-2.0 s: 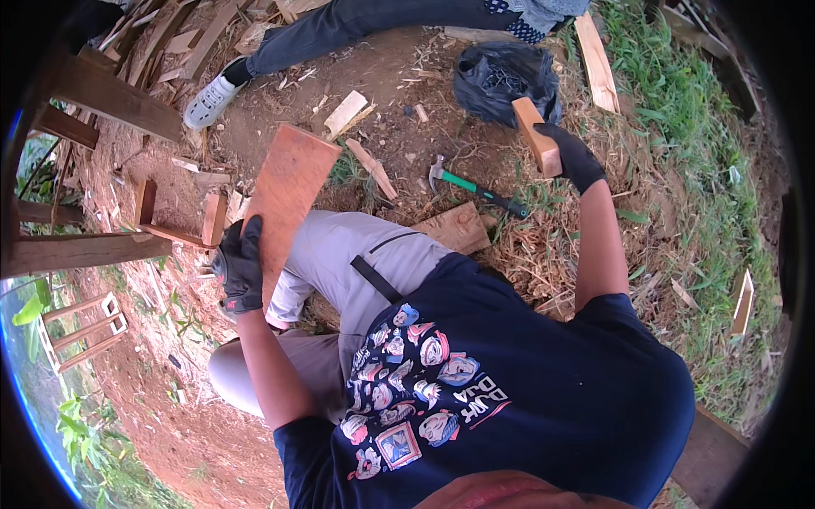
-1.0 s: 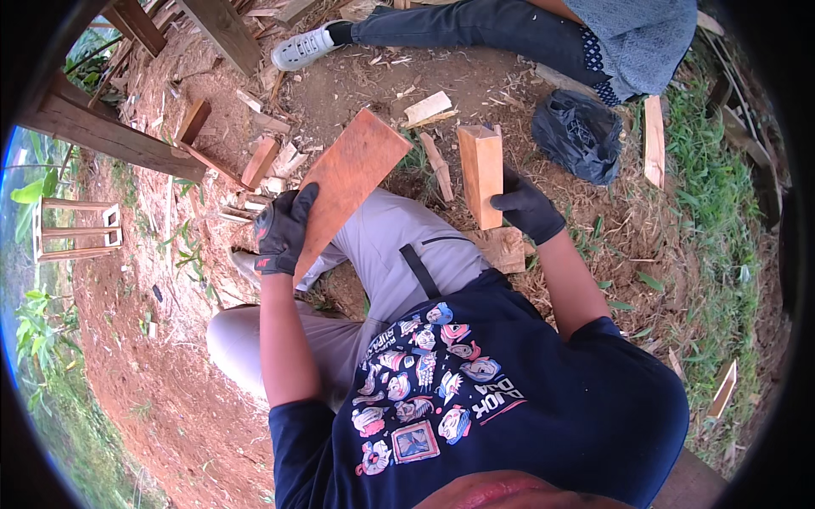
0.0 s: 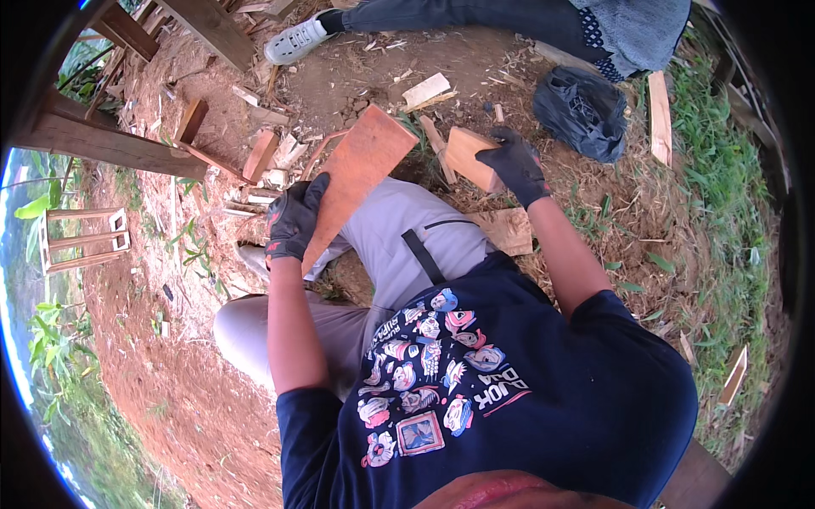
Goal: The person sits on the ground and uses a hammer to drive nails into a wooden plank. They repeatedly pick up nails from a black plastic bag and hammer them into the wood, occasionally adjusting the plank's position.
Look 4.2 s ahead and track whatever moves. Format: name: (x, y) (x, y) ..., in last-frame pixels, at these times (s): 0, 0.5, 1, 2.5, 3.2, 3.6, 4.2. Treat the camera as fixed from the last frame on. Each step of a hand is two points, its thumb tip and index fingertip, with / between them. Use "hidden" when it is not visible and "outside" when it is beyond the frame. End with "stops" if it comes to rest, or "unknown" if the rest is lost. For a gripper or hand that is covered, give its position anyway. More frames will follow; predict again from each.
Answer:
reddish-brown wooden plank: (349, 181) (365, 196) (354, 194) (354, 203) (363, 198) stops
short thick wooden block: (474, 158) (452, 143) (452, 174) (439, 160) hidden hidden hidden
left hand: (325, 179)/(313, 189) (360, 180)/(342, 188) (417, 185)/(384, 139) (439, 185)/(415, 135) stops
right hand: (481, 152)/(491, 132) (444, 158)/(457, 128) (461, 204)/(460, 145) (432, 185)/(429, 138) (424, 191)/(422, 143) stops

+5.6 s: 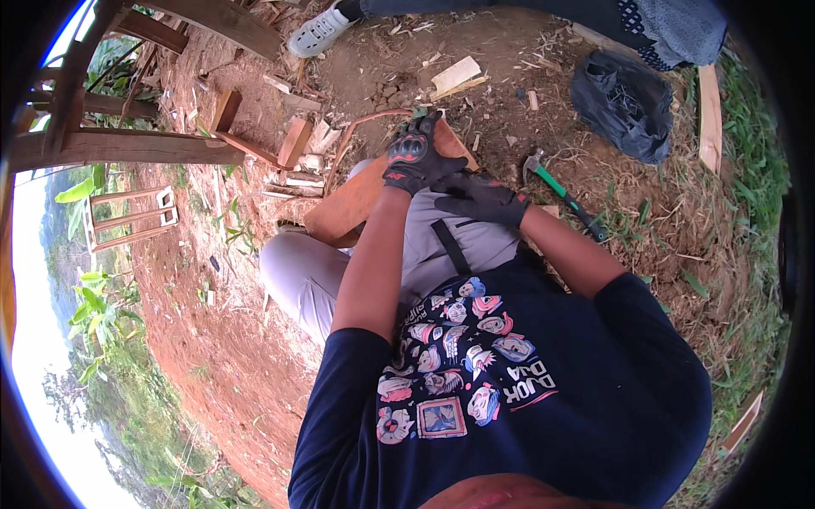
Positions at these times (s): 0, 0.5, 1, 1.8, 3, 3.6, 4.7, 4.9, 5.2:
gray smartphone: hidden hidden hidden hidden (370, 424) (416, 383) (413, 399) stops
left hand: (462, 162)/(435, 110) (462, 165)/(436, 113) (466, 166)/(441, 113) (378, 219)/(358, 184) (383, 423)/(381, 423) (430, 394)/(389, 387) (425, 390)/(385, 391) (442, 422)/(390, 394) (446, 423)/(408, 399)
right hand: (442, 208)/(440, 189) (526, 244)/(526, 235) (516, 237)/(514, 227) (546, 251)/(537, 227) (434, 421)/(428, 397) (428, 419)/(418, 396) (407, 396)/(404, 389) (404, 390)/(404, 381) (402, 391)/(403, 380)

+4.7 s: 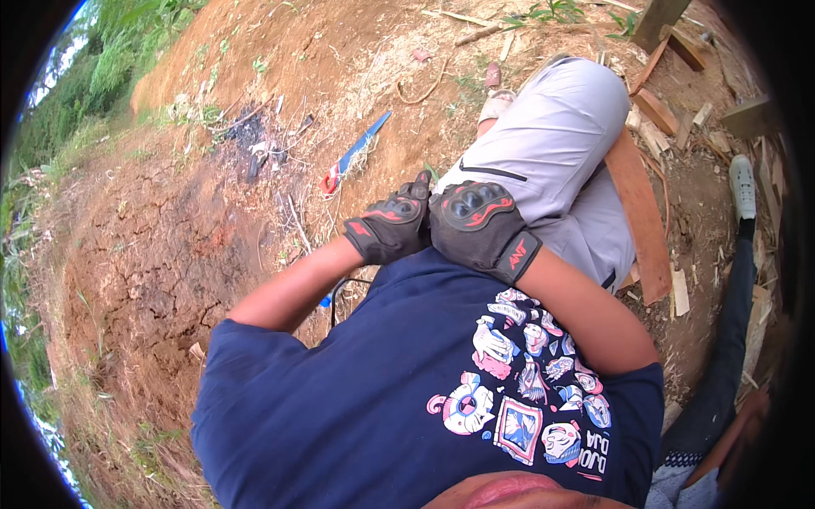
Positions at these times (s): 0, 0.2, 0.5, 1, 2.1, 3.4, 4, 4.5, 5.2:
left hand: (433, 229)/(424, 173) (398, 257)/(430, 185) (383, 252)/(416, 205) (416, 258)/(440, 226) (413, 220)/(429, 212) (427, 237)/(438, 202) (419, 183)/(411, 158) (406, 195)/(420, 169) (673, 182)/(682, 174)
right hand: (442, 216)/(447, 210) (449, 211)/(457, 209) (448, 209)/(458, 208) (445, 231)/(453, 225) (443, 208)/(452, 201) (442, 214)/(451, 208) (415, 215)/(423, 208) (462, 229)/(465, 203) (614, 436)/(622, 435)

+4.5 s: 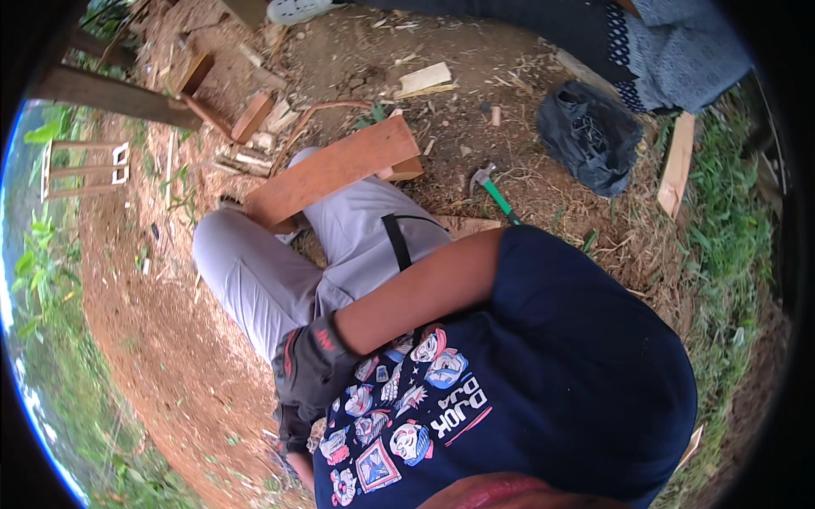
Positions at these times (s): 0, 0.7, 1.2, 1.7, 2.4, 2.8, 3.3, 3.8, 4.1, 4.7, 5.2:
small metal nails: hidden hidden hidden hidden hidden hidden (459, 113) (367, 146) (386, 149) (388, 150) (442, 142)
left hand: (320, 395)/(302, 378) (276, 153)/(271, 136) (284, 149)/(280, 137) (289, 155)/(286, 145) (298, 155)/(293, 146) (300, 158)/(295, 148) (438, 159)/(411, 111) (352, 137)/(378, 120) (373, 153)/(389, 140) (379, 167)/(389, 156) (327, 145)/(346, 153)
right hand: (310, 406)/(302, 386) (602, 141)/(602, 127) (587, 140)/(590, 132) (595, 137)/(598, 130) (621, 135)/(618, 135) (624, 138)/(620, 142) (478, 116)/(466, 110) (383, 149)/(377, 153) (390, 155)/(394, 150) (404, 152)/(397, 155) (453, 147)/(447, 149)

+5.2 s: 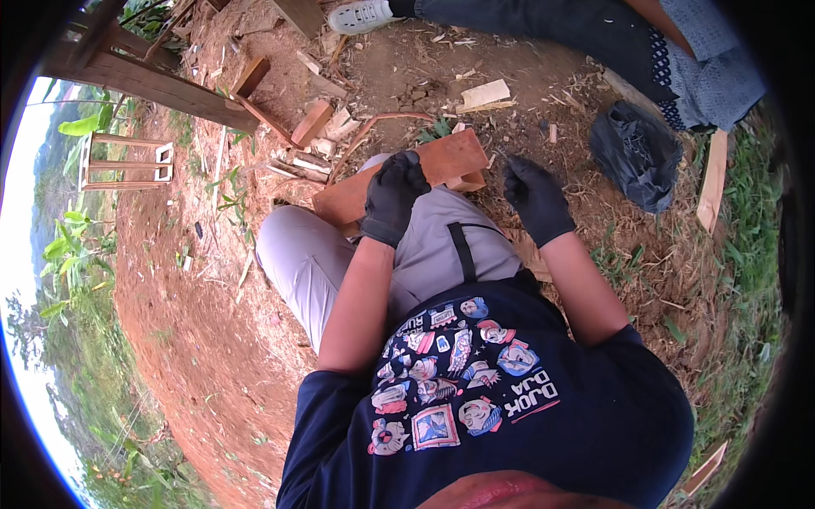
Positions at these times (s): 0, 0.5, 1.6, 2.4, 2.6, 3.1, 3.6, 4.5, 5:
reddish-brown wooden plank: (402, 176) (402, 176) (408, 175) (400, 173) (401, 173) (400, 179) (399, 182) (398, 184) (387, 183)
small metal nails: (504, 155) (451, 190) hidden hidden hidden hidden hidden hidden hidden
left hand: (395, 155)/(414, 164) (402, 158)/(419, 172) (410, 158)/(409, 161) (391, 159)/(392, 163) (391, 154)/(391, 158) (425, 130)/(416, 135) (425, 132)/(418, 138) (411, 136)/(407, 136) (446, 148)/(447, 145)
right hand: (514, 160)/(509, 162) (470, 174)/(466, 182) (462, 192)/(475, 179) (454, 181)/(465, 171) (457, 179)/(466, 172) (456, 185)/(467, 178) (452, 190)/(462, 176) (492, 204)/(496, 186) (512, 186)/(515, 177)

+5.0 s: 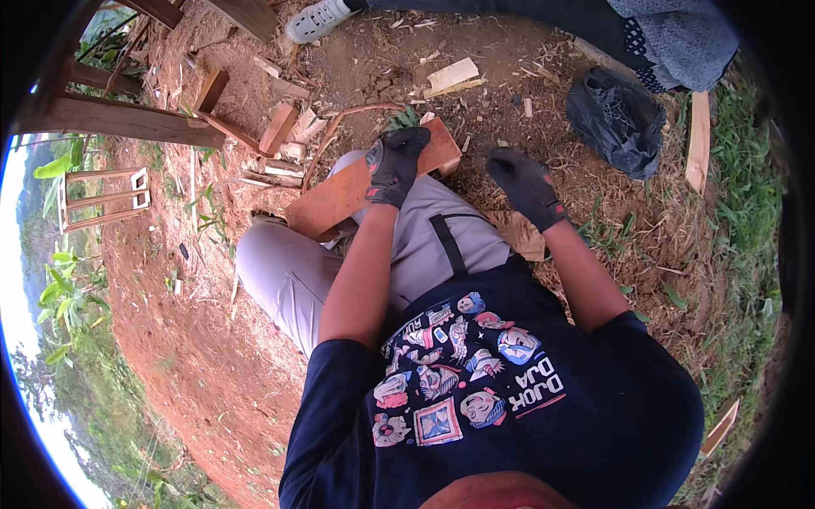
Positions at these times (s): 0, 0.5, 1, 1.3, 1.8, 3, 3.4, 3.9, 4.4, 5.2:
green-handled claw hammer: (552, 204) (552, 204) (551, 201) (551, 203) (549, 202) (519, 153) (502, 160) (500, 166) (510, 155) (496, 170)
left hand: (424, 137)/(424, 134) (446, 149)/(452, 143) (445, 149)/(450, 143) (441, 150)/(447, 144) (443, 148)/(447, 144) (450, 153)/(457, 150) stops
right hand: (496, 170)/(499, 160) (559, 214)/(563, 209) (555, 213)/(563, 207) (555, 213)/(563, 204) (556, 210)/(563, 206) (526, 186)/(525, 170) (515, 198)/(512, 165) (515, 197)/(513, 166) (516, 196)/(518, 163) (511, 206)/(510, 173)

